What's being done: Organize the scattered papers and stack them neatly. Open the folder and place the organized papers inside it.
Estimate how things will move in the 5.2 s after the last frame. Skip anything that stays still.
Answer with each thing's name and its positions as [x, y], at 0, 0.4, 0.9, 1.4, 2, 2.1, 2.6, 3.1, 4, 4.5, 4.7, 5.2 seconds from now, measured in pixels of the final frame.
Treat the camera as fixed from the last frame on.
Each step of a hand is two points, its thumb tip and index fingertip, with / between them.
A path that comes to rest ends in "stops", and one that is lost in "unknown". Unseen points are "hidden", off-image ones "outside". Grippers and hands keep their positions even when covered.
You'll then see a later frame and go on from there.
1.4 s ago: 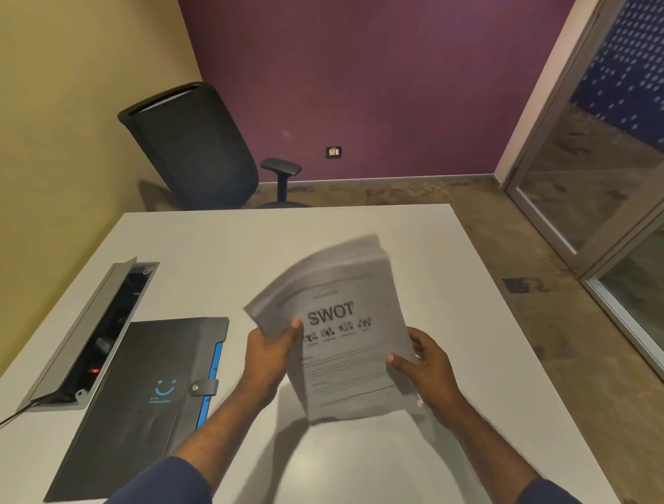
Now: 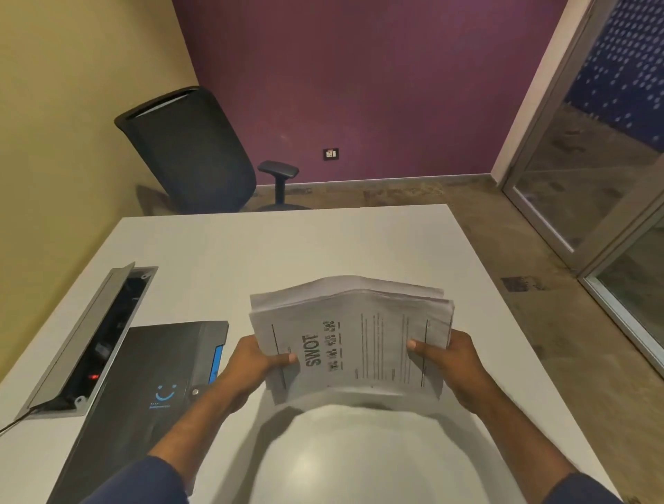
stack of printed SWOT papers: [353, 343] [370, 364] [368, 345] [363, 355] [352, 378] [343, 372] [353, 358] [354, 349] [363, 367] [342, 371] [349, 382] [328, 383]
black folder with blue dividers: [143, 407] [143, 407] [143, 407] [143, 407] [143, 407] [143, 407] [143, 407] [143, 407] [143, 407] [143, 407] [143, 407] [140, 392]
left hand: [295, 358]/[295, 339] [308, 381]/[311, 360] [323, 366]/[325, 354] [313, 376]/[315, 370] [288, 343]/[300, 357] [287, 331]/[294, 345] [325, 307]/[317, 254] [322, 326]/[328, 326] [326, 369]/[337, 376] [309, 350]/[309, 354] [273, 375]/[261, 361] [227, 395]/[192, 395]
right hand: [408, 343]/[407, 329] [411, 381]/[419, 354] [404, 372]/[407, 357] [406, 388]/[401, 392] [411, 345]/[445, 307] [389, 345]/[417, 289] [370, 346]/[367, 343] [377, 340]/[376, 328] [389, 378]/[384, 373] [379, 377]/[374, 369] [381, 384]/[378, 376] [361, 388]/[357, 379]

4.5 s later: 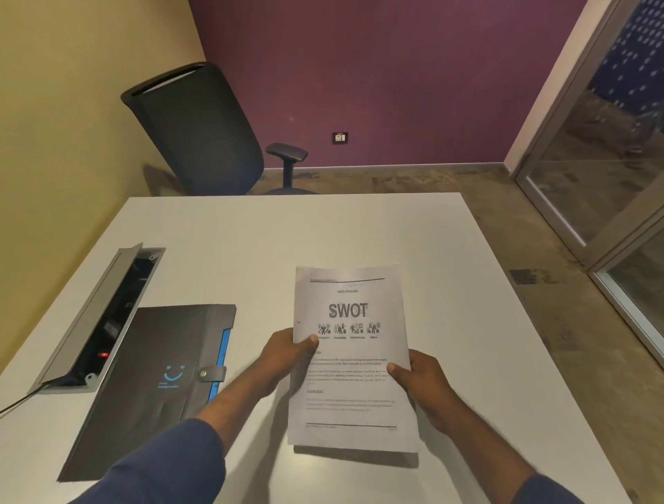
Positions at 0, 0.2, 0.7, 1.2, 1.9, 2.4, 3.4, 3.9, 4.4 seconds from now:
stack of printed SWOT papers: [351, 358] [357, 370] [336, 370] [330, 378] [358, 382] [352, 380] stops
black folder with blue dividers: [156, 385] [156, 385] [150, 373] [147, 370] [203, 369] [203, 367] [198, 362] stops
left hand: [319, 337]/[318, 341] [281, 360]/[269, 346] [234, 378]/[200, 376] [232, 380]/[205, 386] [284, 380]/[262, 378] [282, 395]/[292, 363] [276, 389]/[235, 357] [270, 393]/[253, 357] [241, 373]/[249, 357]
right hand: [389, 367]/[384, 358] [389, 373]/[386, 365] [369, 376]/[365, 367] [361, 384]/[358, 375] [388, 386]/[390, 380] [378, 366]/[395, 350] [293, 388]/[288, 380] [294, 393]/[290, 384] [305, 370]/[309, 353]

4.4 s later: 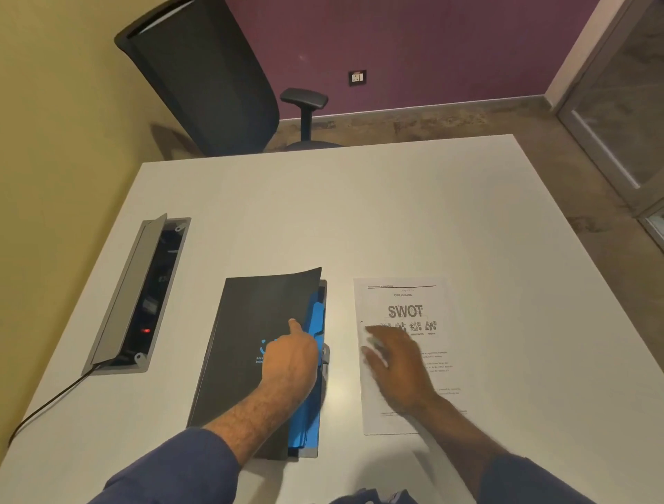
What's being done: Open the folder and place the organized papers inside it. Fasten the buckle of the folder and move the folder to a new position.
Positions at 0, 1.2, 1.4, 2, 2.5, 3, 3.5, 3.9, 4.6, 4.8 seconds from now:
stack of printed SWOT papers: [411, 353] [413, 353] [414, 338] [384, 285] [324, 293] [294, 311] [317, 327] [354, 344] hidden hidden
black folder with blue dividers: [264, 361] [267, 351] [272, 345] [272, 338] [293, 346] [306, 336] [304, 345] [316, 352] stops
left hand: [296, 353]/[300, 335] [285, 326]/[288, 311] [278, 316]/[279, 313] [274, 309]/[273, 287] [293, 307]/[286, 286] [282, 311]/[281, 273] [308, 311]/[301, 279] [344, 323]/[345, 302] [381, 357]/[370, 324] [369, 367]/[350, 324]
right hand: [365, 348]/[365, 329] [446, 358]/[446, 356] [453, 337]/[449, 327] [429, 256]/[420, 254] [348, 255]/[342, 251] [298, 310]/[298, 306] [328, 308]/[344, 287] [369, 335]/[367, 313] [404, 346]/[394, 331] [399, 344]/[395, 333]

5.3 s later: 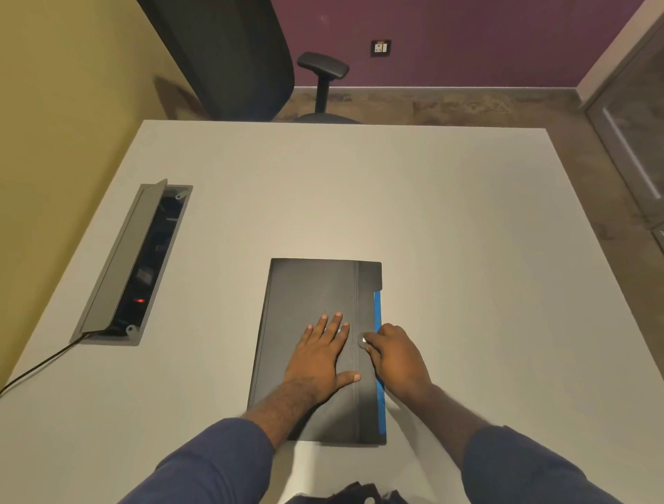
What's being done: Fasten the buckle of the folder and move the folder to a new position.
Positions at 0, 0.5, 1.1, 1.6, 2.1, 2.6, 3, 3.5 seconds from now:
black folder with blue dividers: [320, 347] [322, 346] [320, 347] [323, 353] [297, 333] [224, 307] [203, 320] [208, 323]
left hand: [361, 369]/[346, 318] [360, 369]/[346, 318] [338, 362]/[319, 316] [289, 359]/[268, 354] [239, 352]/[239, 315] [166, 332]/[154, 304] [148, 345]/[139, 318] [151, 346]/[140, 326]
right hand: [367, 340]/[364, 336] [365, 342]/[360, 338] [375, 353]/[390, 340] [371, 364]/[386, 356] [352, 344]/[359, 348] [278, 321]/[284, 320] [256, 334]/[262, 331] [256, 338]/[261, 337]

